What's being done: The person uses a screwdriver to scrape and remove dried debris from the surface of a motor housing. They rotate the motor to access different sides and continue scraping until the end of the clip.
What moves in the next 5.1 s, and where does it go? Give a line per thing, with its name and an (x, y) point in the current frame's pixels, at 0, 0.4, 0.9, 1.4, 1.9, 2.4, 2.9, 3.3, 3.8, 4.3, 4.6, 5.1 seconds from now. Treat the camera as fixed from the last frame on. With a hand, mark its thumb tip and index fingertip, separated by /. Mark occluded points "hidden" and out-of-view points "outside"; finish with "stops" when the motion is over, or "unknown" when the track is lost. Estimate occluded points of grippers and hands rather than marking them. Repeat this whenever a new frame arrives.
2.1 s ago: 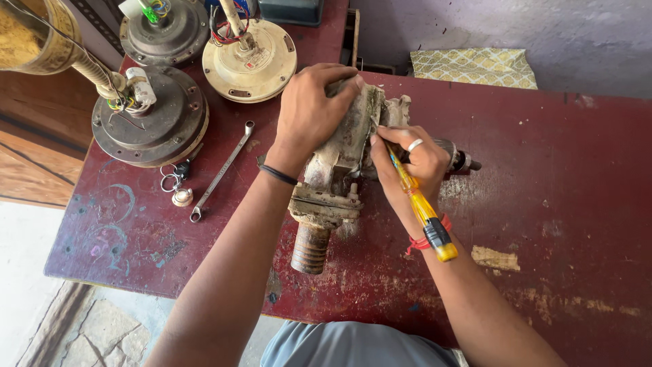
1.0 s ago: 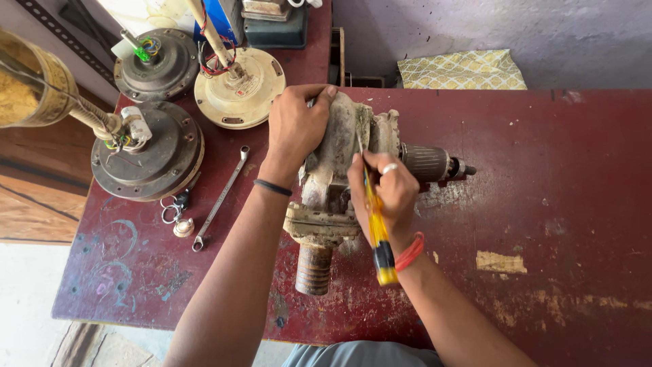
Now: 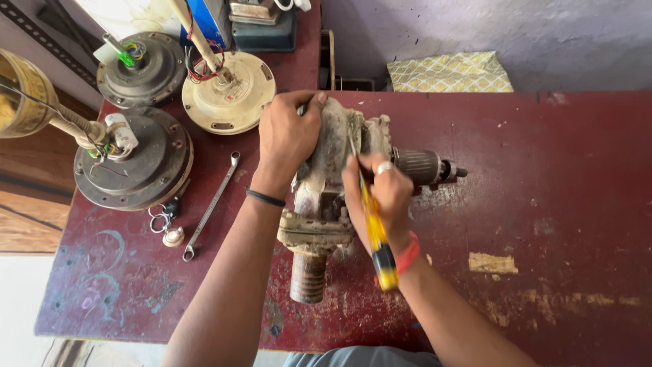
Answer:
yellow-handled screwdriver: (371, 212) (376, 226) (390, 235) (400, 207) (375, 217) (379, 199) (382, 190) (387, 190) (383, 223) (381, 222) (370, 199) (370, 238)
left hand: (323, 91)/(321, 93) (322, 89)/(320, 92) (321, 94)/(319, 96) (322, 94)/(317, 95) (338, 96)/(324, 104) stops
right hand: (349, 154)/(352, 163) (348, 159)/(352, 164) (358, 183)/(360, 188) (362, 164)/(364, 160) (354, 162)/(358, 161) (351, 152)/(352, 151) (355, 156)/(356, 157) (361, 152)/(361, 153) (355, 163)/(355, 165) (359, 176)/(359, 180) (353, 167)/(355, 164) (351, 173)/(353, 171)

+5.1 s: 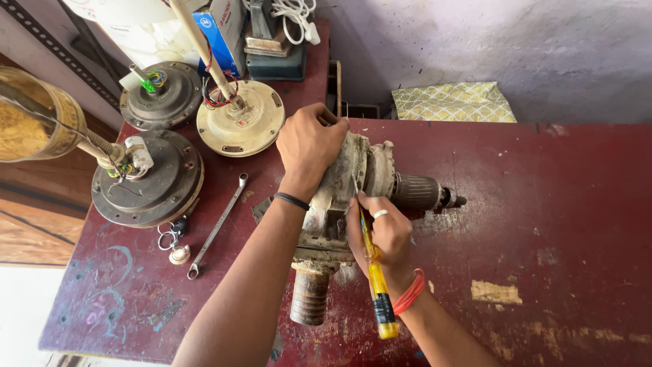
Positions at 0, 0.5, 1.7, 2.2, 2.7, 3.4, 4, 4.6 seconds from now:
yellow-handled screwdriver: (372, 255) (376, 220) (380, 237) (392, 202) (391, 235) (394, 256) (377, 261) (397, 238)
right hand: (354, 191)/(356, 189) (360, 188)/(361, 190) (358, 173)/(362, 176) (363, 173)/(361, 176) (362, 174)/(360, 176) (363, 199)/(363, 203) (358, 200)/(362, 198) (366, 190)/(367, 194)

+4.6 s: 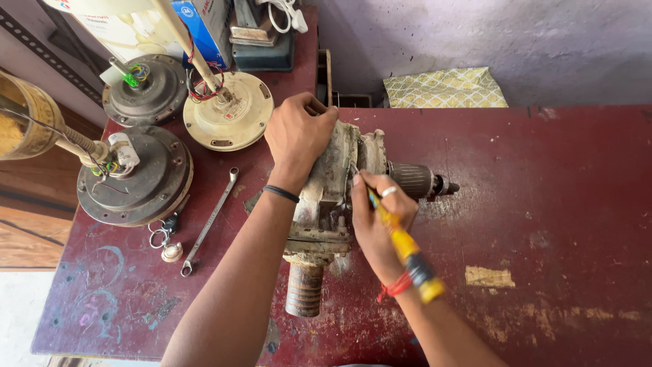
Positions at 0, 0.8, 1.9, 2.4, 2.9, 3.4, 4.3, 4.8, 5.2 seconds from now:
yellow-handled screwdriver: (393, 229) (402, 232) (374, 224) (379, 222) (375, 221) (383, 226) (378, 231) (378, 218) (379, 227)
right hand: (360, 182)/(361, 185) (370, 214)/(371, 196) (364, 193)/(361, 163) (370, 192)/(368, 170) (366, 186)/(365, 158) (367, 184)/(361, 163) (365, 191)/(362, 171) (364, 184)/(361, 163) (360, 178)/(356, 161)

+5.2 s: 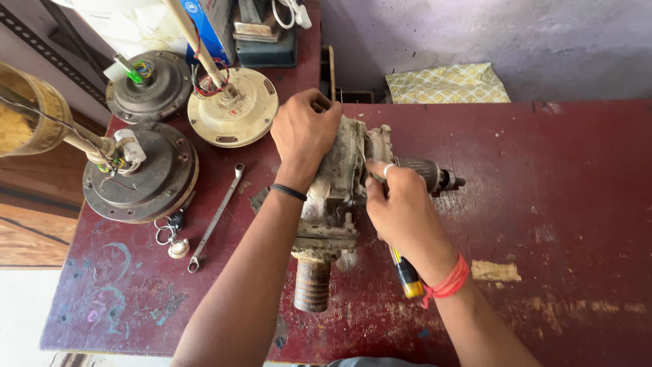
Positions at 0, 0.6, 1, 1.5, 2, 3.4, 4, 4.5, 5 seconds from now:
yellow-handled screwdriver: (386, 222) (383, 228) (381, 225) (379, 207) (380, 222) (370, 222) (371, 226) (372, 206) (375, 242)
left hand: (336, 103)/(328, 107) (335, 104)/(327, 108) (334, 105)/(327, 108) (334, 107)/(330, 107) (335, 160)/(324, 117) (336, 159)/(331, 121) stops
right hand: (367, 173)/(363, 155) (366, 180)/(361, 161) (365, 180)/(365, 159) (366, 174)/(363, 157) (368, 191)/(366, 164) (356, 173)/(352, 150) (354, 172)/(348, 152) (355, 174)/(353, 149) (358, 188)/(352, 166)

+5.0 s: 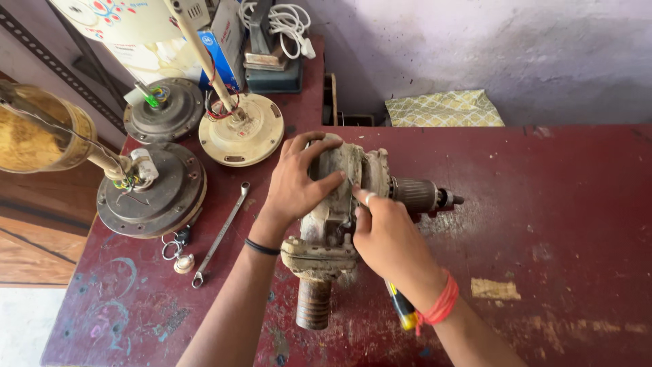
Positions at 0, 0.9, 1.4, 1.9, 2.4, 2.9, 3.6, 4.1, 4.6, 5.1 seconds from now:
yellow-handled screwdriver: (378, 255) (372, 243) (418, 256) (501, 158) (392, 113) (389, 110) (381, 121) (392, 115) (392, 122) (385, 133)
left hand: (342, 174)/(337, 140) (341, 178)/(337, 143) (340, 177)/(334, 143) (348, 194)/(339, 148) (354, 200)/(338, 147) (356, 212)/(338, 153) (355, 220)/(337, 150) (353, 224)/(339, 150) (336, 215)/(347, 161) (338, 239)/(344, 169)
right hand: (361, 203)/(356, 183) (357, 199)/(354, 177) (399, 206)/(379, 195) (464, 174)/(444, 184) (355, 154)/(359, 150) (356, 163)/(356, 158) (351, 171)/(353, 169) (353, 163)/(356, 161) (356, 169)/(359, 167) (351, 178)/(353, 178)

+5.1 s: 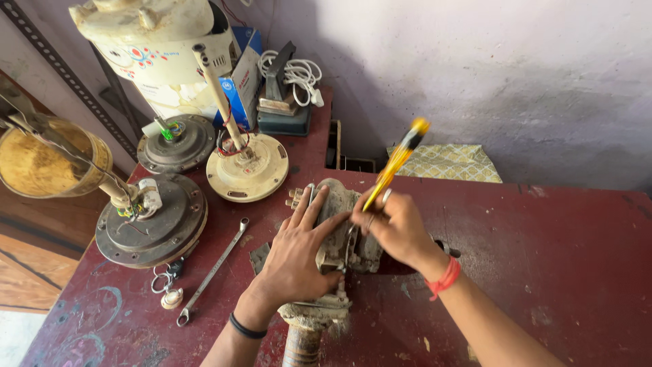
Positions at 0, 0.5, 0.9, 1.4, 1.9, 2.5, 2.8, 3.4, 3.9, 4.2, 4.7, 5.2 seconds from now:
yellow-handled screwdriver: (385, 179) (390, 175) (384, 178) (397, 163) (394, 156) (387, 173) (409, 165) (405, 163) (409, 173) (409, 177) (393, 191) (395, 202)
left hand: (335, 280)/(344, 211) (344, 264)/(340, 194) (346, 267)/(341, 192) (337, 256)/(340, 193) (341, 187)/(340, 183) (340, 188)/(343, 180) (340, 188)/(342, 181) (339, 187)/(341, 181) (341, 193)/(340, 184) (341, 190)/(342, 185) (339, 188)/(339, 182) (340, 186)/(340, 180)
right hand: (351, 220)/(353, 219) (355, 216)/(357, 213) (352, 219)/(354, 219) (357, 200)/(360, 202) (360, 195)/(363, 193) (357, 208)/(359, 209) (371, 195)/(373, 194) (371, 201)/(373, 201) (364, 211)/(364, 211) (370, 213)/(372, 211) (363, 219)/(364, 216) (361, 228)/(363, 229)

